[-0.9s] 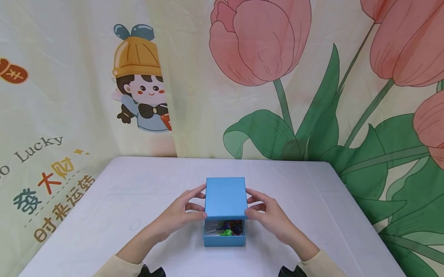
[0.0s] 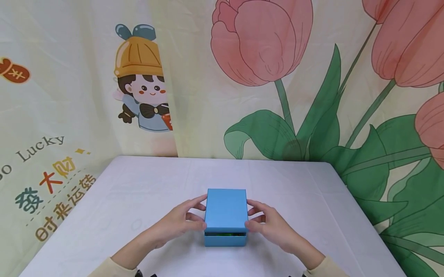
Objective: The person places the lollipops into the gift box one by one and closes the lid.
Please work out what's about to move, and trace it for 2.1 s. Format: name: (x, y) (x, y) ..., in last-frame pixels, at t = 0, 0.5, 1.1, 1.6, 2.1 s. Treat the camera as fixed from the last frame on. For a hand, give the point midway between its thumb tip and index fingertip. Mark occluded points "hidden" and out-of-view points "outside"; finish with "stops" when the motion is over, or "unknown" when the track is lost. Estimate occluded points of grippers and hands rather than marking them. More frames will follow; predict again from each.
blue gift box lid: (226, 210) (225, 213) (225, 216) stops
left hand: (196, 207) (195, 210) (195, 213) stops

